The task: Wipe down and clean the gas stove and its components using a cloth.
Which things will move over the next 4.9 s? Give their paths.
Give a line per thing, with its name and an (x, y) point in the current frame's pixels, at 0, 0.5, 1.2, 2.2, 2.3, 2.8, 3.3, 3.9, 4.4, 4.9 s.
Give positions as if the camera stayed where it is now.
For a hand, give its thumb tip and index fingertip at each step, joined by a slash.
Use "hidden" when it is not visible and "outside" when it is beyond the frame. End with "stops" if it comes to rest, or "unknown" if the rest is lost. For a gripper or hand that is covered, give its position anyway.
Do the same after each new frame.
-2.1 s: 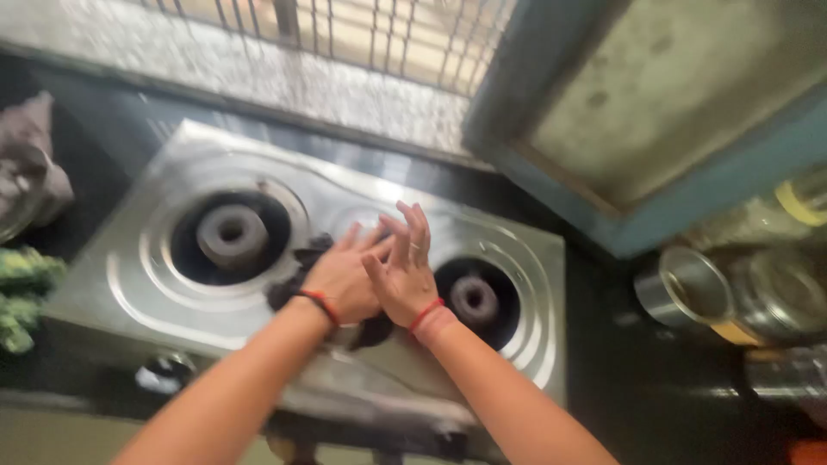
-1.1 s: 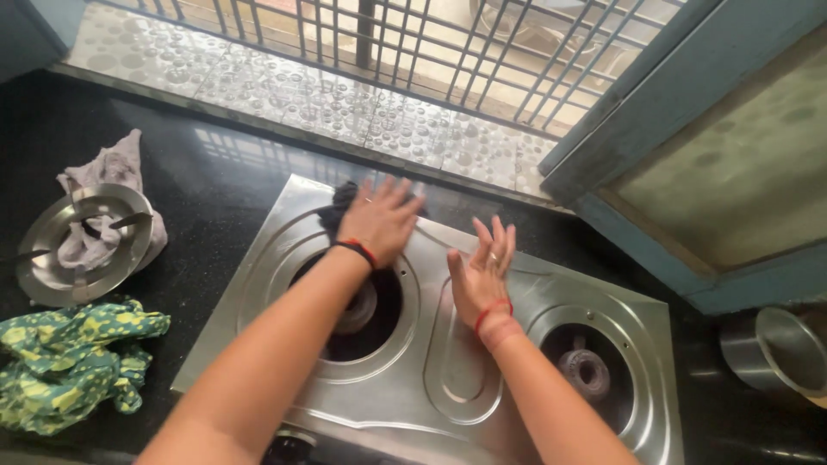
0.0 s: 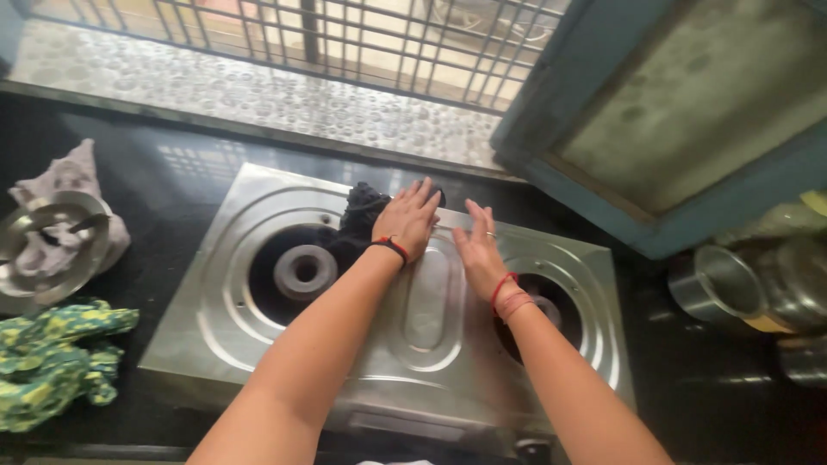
black cleaning cloth: (375, 220) (483, 231) (486, 254) (551, 263) (563, 275) (626, 357) (631, 377) (611, 386) (612, 403) (557, 396)
left hand: (436, 217)/(437, 192) (480, 221)/(496, 203) (516, 234)/(511, 205) (594, 263)/(598, 229) (621, 279)/(632, 252) (630, 371)/(672, 374) (638, 335)/(665, 334) (652, 393)/(662, 360) (670, 437)/(679, 413) (621, 394)/(613, 364)
right hand: (457, 231)/(469, 204) (579, 251)/(574, 235) (610, 296)/(630, 270) (624, 289)/(659, 271) (622, 291)/(661, 270) (736, 320)/(708, 293) (719, 380)/(701, 355) (636, 446)/(628, 412) outside/(612, 421) outside/(618, 408)

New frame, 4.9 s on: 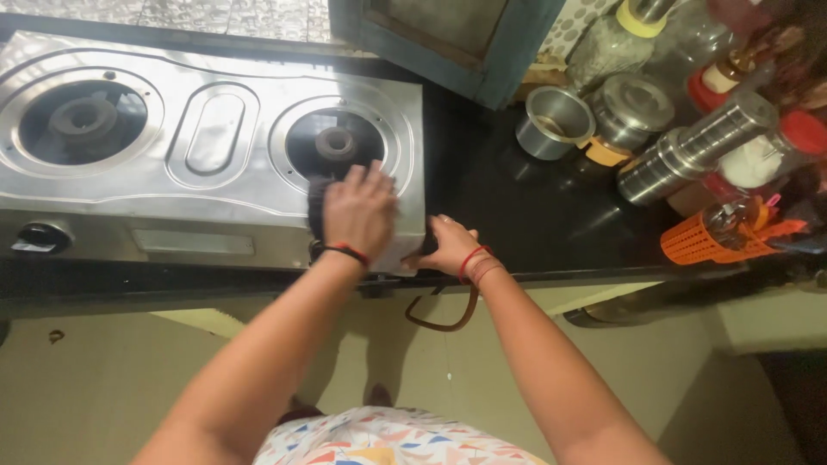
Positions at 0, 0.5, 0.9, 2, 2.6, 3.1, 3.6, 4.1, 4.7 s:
black cleaning cloth: (336, 213) (332, 223) (265, 187) (405, 174) (318, 124) (286, 149) (263, 139) (253, 163) (253, 184)
left hand: (392, 199)/(387, 178) (365, 236)/(380, 221) (306, 181)/(316, 158) (311, 114)/(323, 102) (236, 105)/(240, 87) (223, 116)/(227, 107) (264, 118)/(257, 82) (294, 158)/(303, 143) (293, 169)/(305, 164)
right hand: (406, 267)/(417, 226) (388, 258)/(414, 170) (336, 262)/(351, 193) (397, 142)/(432, 109) (275, 124)/(263, 83) (266, 144)/(245, 142) (301, 98)/(302, 98) (301, 223)/(318, 163) (348, 257)/(371, 181)

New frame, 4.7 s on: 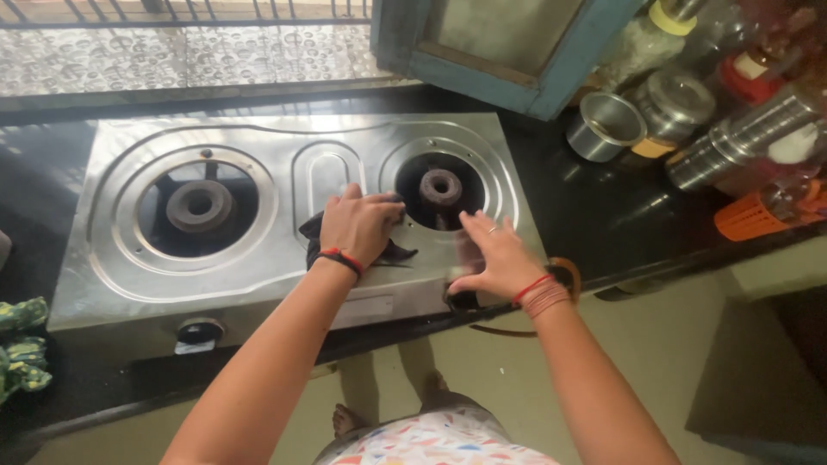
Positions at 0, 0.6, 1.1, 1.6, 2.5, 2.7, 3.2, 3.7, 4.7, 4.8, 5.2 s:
black cleaning cloth: (351, 236) (472, 261) (461, 268) (503, 246) (331, 278) (349, 245) (356, 193) (319, 154) (345, 179) (339, 162) (297, 154)
left hand: (391, 216)/(400, 209) (510, 238)/(514, 231) (506, 238)/(489, 205) (544, 245)/(567, 237) (340, 283)/(354, 285) (344, 224)/(364, 217) (384, 220)/(380, 182) (325, 137)/(316, 109) (373, 172)/(372, 140) (370, 153)/(369, 124) (313, 125)/(305, 110)
right hand: (453, 295)/(463, 216) (521, 281)/(509, 214) (527, 278)/(541, 211) (553, 261)/(543, 244) (393, 264)/(393, 244) (375, 264)/(383, 204) (383, 178)/(380, 160) (376, 156)/(386, 169) (389, 151)/(384, 155) (381, 155)/(388, 167) (316, 190)/(315, 127)

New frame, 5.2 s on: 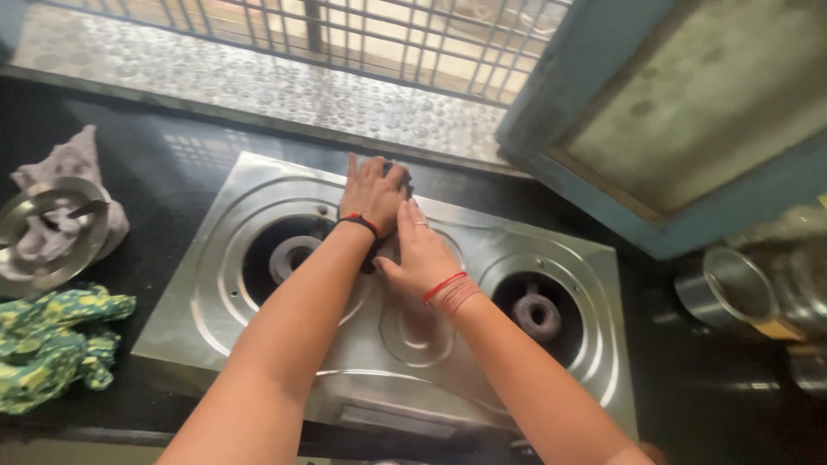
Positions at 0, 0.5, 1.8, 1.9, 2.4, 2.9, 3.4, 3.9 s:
black cleaning cloth: (379, 209) (262, 172) (223, 334) (249, 337) (396, 357) (384, 332) (364, 241) (372, 296)
left hand: (405, 188)/(403, 170) (280, 160)/(263, 125) (294, 311)/(280, 288) (319, 312)/(303, 294) (363, 301)/(372, 287) (256, 306)/(254, 299) (231, 294)/(242, 286) (262, 328)/(271, 323)
right hand: (382, 262)/(407, 199) (287, 258)/(294, 220) (321, 429)/(353, 301) (333, 440)/(359, 299) (391, 451)/(417, 310) (386, 350)/(364, 320) (363, 250)/(340, 225) (366, 307)/(369, 289)

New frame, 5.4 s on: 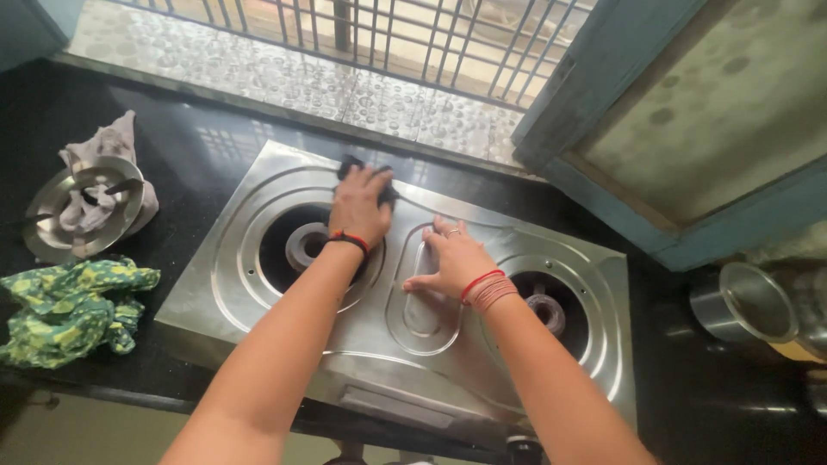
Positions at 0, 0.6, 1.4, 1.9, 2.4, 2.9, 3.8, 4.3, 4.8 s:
black cleaning cloth: (364, 191) (364, 246) (397, 221) (448, 261) (425, 336) (412, 268) (454, 300) (517, 394) (601, 418)
left hand: (383, 204)/(382, 170) (348, 214)/(358, 206) (463, 228)/(464, 205) (488, 293)/(506, 266) (479, 352)/(488, 315) (472, 271)/(475, 234) (503, 342)/(518, 316) (585, 444)/(593, 406) outside/(641, 459)
right hand: (407, 293)/(426, 232) (434, 291)/(429, 243) (456, 301)/(477, 230) (515, 328)/(517, 279) (476, 433)/(472, 346) (495, 434)/(503, 345) (486, 432)/(534, 332) (653, 416)/(647, 361) (668, 438)/(677, 419)

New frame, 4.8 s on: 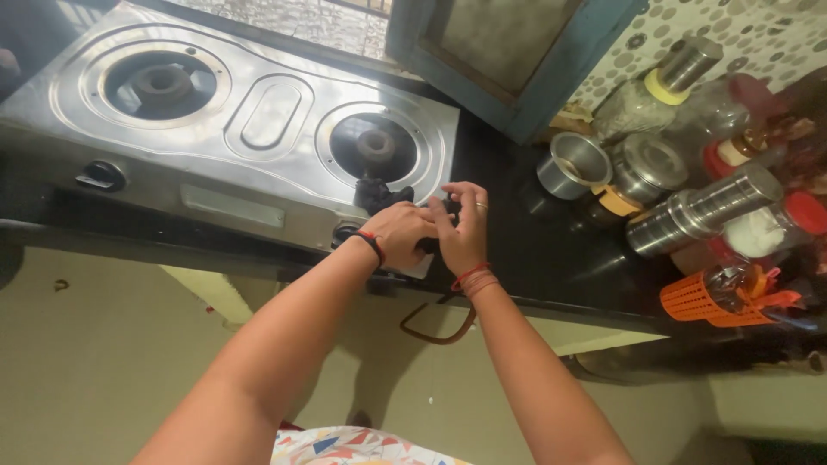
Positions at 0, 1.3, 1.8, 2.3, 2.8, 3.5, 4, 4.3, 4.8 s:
black cleaning cloth: (403, 212) (136, 184) (254, 191) (184, 187) (77, 163) outside (105, 69) (104, 91) (115, 158)
left hand: (421, 252)/(437, 241) (126, 162)/(158, 150) (228, 144)/(253, 145) (107, 155)/(111, 149) outside outside (121, 88)/(128, 62) (111, 115)/(122, 104) (131, 174)/(136, 159)
right hand: (434, 201)/(444, 189) (230, 192)/(213, 160) (237, 148)/(256, 123) (170, 191)/(170, 162) (66, 172)/(55, 147) outside (95, 150)/(134, 109) (92, 156)/(121, 115) (155, 215)/(170, 154)

